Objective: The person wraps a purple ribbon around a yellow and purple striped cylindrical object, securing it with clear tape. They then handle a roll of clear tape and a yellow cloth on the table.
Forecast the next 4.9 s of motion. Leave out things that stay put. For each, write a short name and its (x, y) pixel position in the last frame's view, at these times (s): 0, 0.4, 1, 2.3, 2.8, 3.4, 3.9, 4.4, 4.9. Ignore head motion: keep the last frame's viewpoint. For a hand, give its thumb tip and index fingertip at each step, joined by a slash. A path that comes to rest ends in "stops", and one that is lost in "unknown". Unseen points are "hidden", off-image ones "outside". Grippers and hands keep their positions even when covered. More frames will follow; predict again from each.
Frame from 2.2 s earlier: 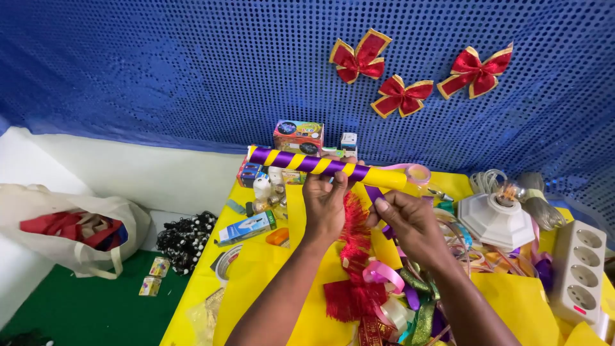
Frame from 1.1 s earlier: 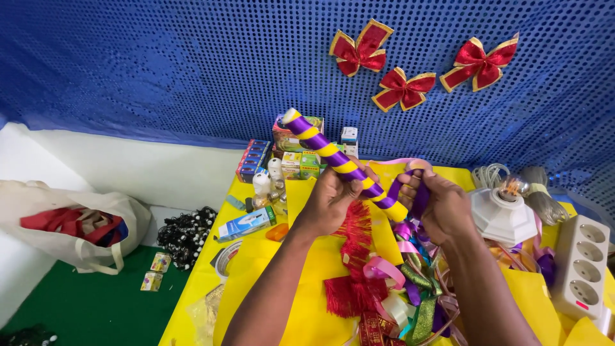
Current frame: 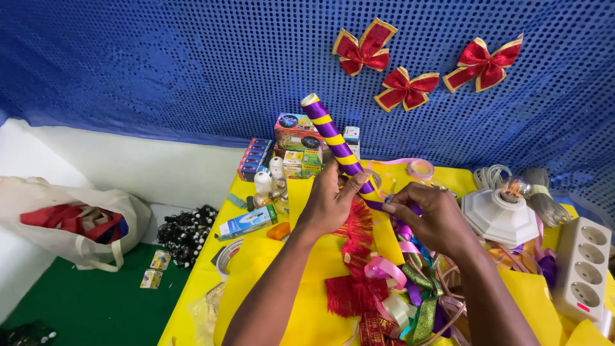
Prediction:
yellow and purple striped tube: (342, 152) (346, 155) (339, 164) (324, 172) (296, 159) (290, 158) (277, 159) (305, 167) (308, 162)
purple satin ribbon: (386, 208) (387, 210) (394, 196) (398, 189) (366, 191) (386, 189) (463, 190) (385, 218) (398, 202)
left hand: (362, 171)/(355, 162) (366, 175)/(364, 168) (347, 167)/(347, 163) (381, 184)/(372, 168) (345, 163)/(340, 154) (337, 158)/(331, 150) (324, 155)/(314, 152) (371, 175)/(362, 163) (360, 171)/(354, 160)
right hand: (391, 210)/(387, 210) (395, 208)/(390, 210) (395, 198)/(385, 194) (401, 187)/(392, 171) (388, 194)/(376, 186) (409, 202)/(396, 213) (523, 197)/(502, 206) (413, 188)/(402, 190) (402, 195)/(392, 209)

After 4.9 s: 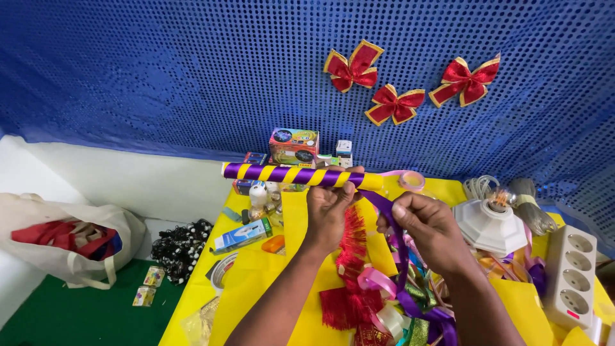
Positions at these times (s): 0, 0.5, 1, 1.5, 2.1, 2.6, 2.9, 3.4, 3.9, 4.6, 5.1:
yellow and purple striped tube: (302, 176) (309, 177) (335, 179) (323, 174) (311, 175) (306, 177) (315, 180) (307, 175) (300, 180) (331, 178) (334, 184)
purple satin ribbon: (389, 213) (418, 200) (429, 203) (407, 221) (413, 189) (381, 206) (379, 207) (371, 210) (382, 201) (421, 198) (416, 206)
left hand: (353, 184)/(347, 173) (365, 197)/(363, 185) (385, 215)/(388, 206) (380, 206)/(379, 191) (353, 186)/(350, 177) (351, 185)/(346, 175) (362, 189)/(356, 180) (353, 183)/(349, 175) (353, 186)/(346, 176) (376, 207)/(378, 200) (388, 216)/(390, 208)
right hand: (393, 207)/(384, 220) (435, 183)/(423, 190) (437, 176)/(428, 181) (401, 188)/(389, 198) (424, 180)/(421, 194) (392, 205)/(378, 193) (381, 206)/(378, 210) (371, 211)/(366, 218) (388, 203)/(378, 213) (432, 182)/(422, 187) (417, 181)/(410, 187)

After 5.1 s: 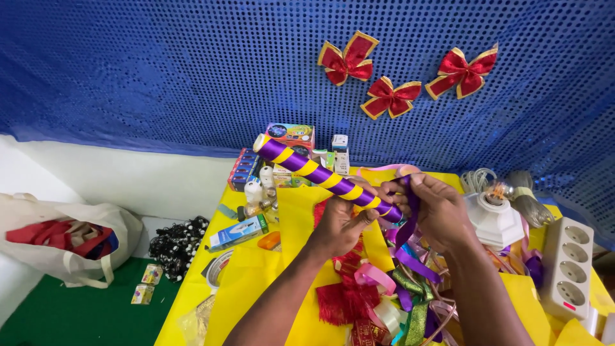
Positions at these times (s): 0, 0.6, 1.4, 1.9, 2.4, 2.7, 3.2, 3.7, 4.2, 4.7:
yellow and purple striped tube: (328, 179) (318, 167) (296, 174) (298, 174) (302, 175) (323, 174) (320, 175) (292, 165) (298, 175) (299, 177)
purple satin ribbon: (411, 200) (412, 198) (369, 206) (365, 210) (382, 195) (411, 185) (408, 204) (389, 181) (368, 205) (368, 206)
left hand: (382, 210)/(385, 202) (368, 196)/(367, 186) (345, 175)/(339, 164) (344, 177)/(343, 164) (355, 184)/(353, 175) (371, 199)/(371, 190) (377, 206)/(376, 194) (338, 178)/(335, 172) (347, 179)/(341, 170) (347, 180)/(345, 172)
right hand: (412, 174)/(405, 181) (415, 180)/(406, 189) (370, 203)/(365, 200) (359, 211)/(353, 219) (393, 193)/(381, 205) (432, 178)/(414, 179) (412, 182)/(397, 188) (403, 184)/(410, 181) (366, 203)/(361, 207) (371, 206)/(365, 217)

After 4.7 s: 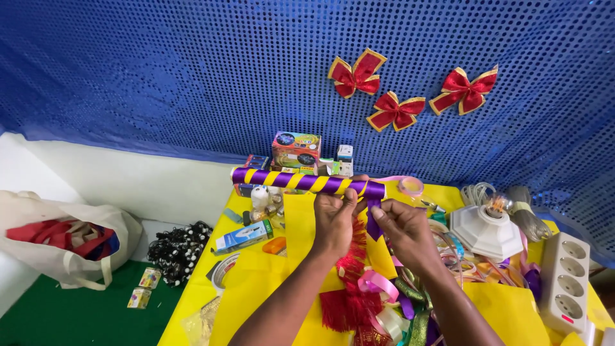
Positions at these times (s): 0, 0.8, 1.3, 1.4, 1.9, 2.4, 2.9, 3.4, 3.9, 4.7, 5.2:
yellow and purple striped tube: (308, 183) (332, 186) (334, 183) (328, 181) (320, 177) (321, 179) (311, 183) (310, 183) (302, 180) (329, 184) (323, 180)
purple satin ribbon: (374, 213) (418, 195) (403, 193) (395, 202) (377, 224) (378, 223) (373, 224) (370, 228) (368, 219) (409, 198) (388, 204)
left hand: (355, 187)/(353, 179) (389, 219)/(386, 209) (388, 212)/(382, 204) (379, 206)/(375, 202) (364, 199)/(364, 191) (373, 198)/(368, 189) (365, 195)/(365, 186) (362, 189)/(367, 188) (350, 186)/(347, 179) (378, 208)/(374, 205) (376, 201)/(374, 192)
right hand: (377, 213)/(370, 224) (442, 184)/(432, 186) (413, 186)/(398, 186) (406, 192)/(393, 191) (383, 214)/(393, 188) (382, 211)/(385, 190) (377, 209)/(376, 192) (374, 210)/(366, 208) (371, 216)/(364, 221) (419, 190)/(402, 191) (400, 212)/(392, 186)

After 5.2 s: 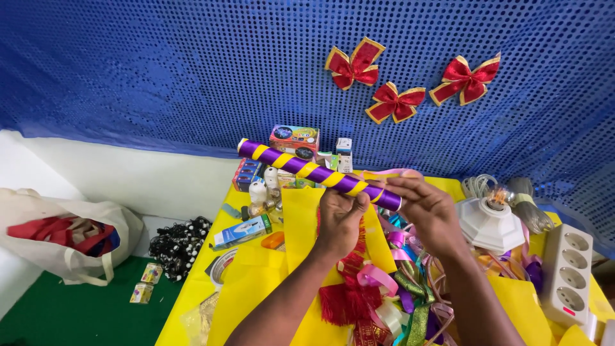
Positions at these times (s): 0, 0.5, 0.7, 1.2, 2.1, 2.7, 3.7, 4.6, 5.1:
yellow and purple striped tube: (320, 174) (314, 173) (308, 171) (295, 171) (283, 171) (288, 169) (325, 173) (316, 171) (307, 173)
purple satin ribbon: (387, 197) (371, 208) (366, 216) (362, 207) (351, 204) (364, 197) (403, 181) (383, 199) (371, 199)
left hand: (375, 194)/(372, 185) (368, 188)/(362, 182) (361, 182)/(356, 176) (348, 174)/(340, 166) (335, 169)/(326, 160) (338, 173)/(332, 167) (375, 197)/(373, 185) (362, 189)/(362, 182) (358, 186)/(353, 176)
right hand: (400, 205)/(391, 179) (375, 207)/(367, 198) (378, 209)/(372, 203) (365, 215)/(358, 205) (351, 231)/(348, 226) (370, 218)/(364, 215) (407, 188)/(408, 171) (396, 203)/(383, 193) (380, 206)/(369, 206)

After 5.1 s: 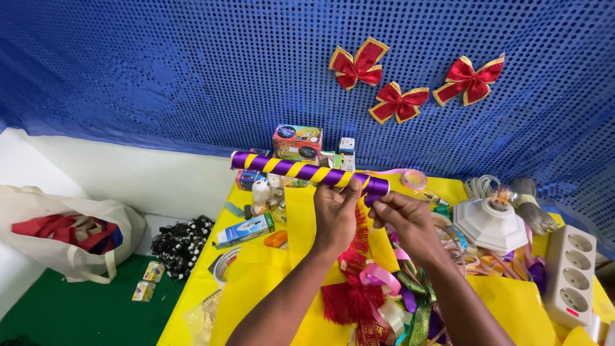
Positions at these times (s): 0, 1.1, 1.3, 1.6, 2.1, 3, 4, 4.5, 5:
yellow and purple striped tube: (309, 173) (316, 170) (319, 169) (323, 165) (324, 167) (306, 174) (318, 167) (310, 173) (320, 170)
purple satin ribbon: (373, 199) (379, 202) (382, 204) (382, 202) (382, 200) (353, 223) (380, 215) (376, 203) (372, 212)
left hand: (360, 186)/(356, 176) (364, 187)/(361, 179) (371, 186)/(362, 184) (374, 187)/(369, 182) (373, 190)/(370, 176) (291, 167)/(318, 171) (375, 193)/(378, 187) (358, 179)/(361, 178) (364, 181)/(368, 185)
right hand: (382, 206)/(372, 206) (394, 202)/(404, 170) (378, 214)/(386, 182) (382, 207)/(389, 183) (381, 206)/(386, 182) (356, 218)/(355, 205) (396, 203)/(378, 201) (379, 211)/(371, 205) (375, 212)/(364, 211)

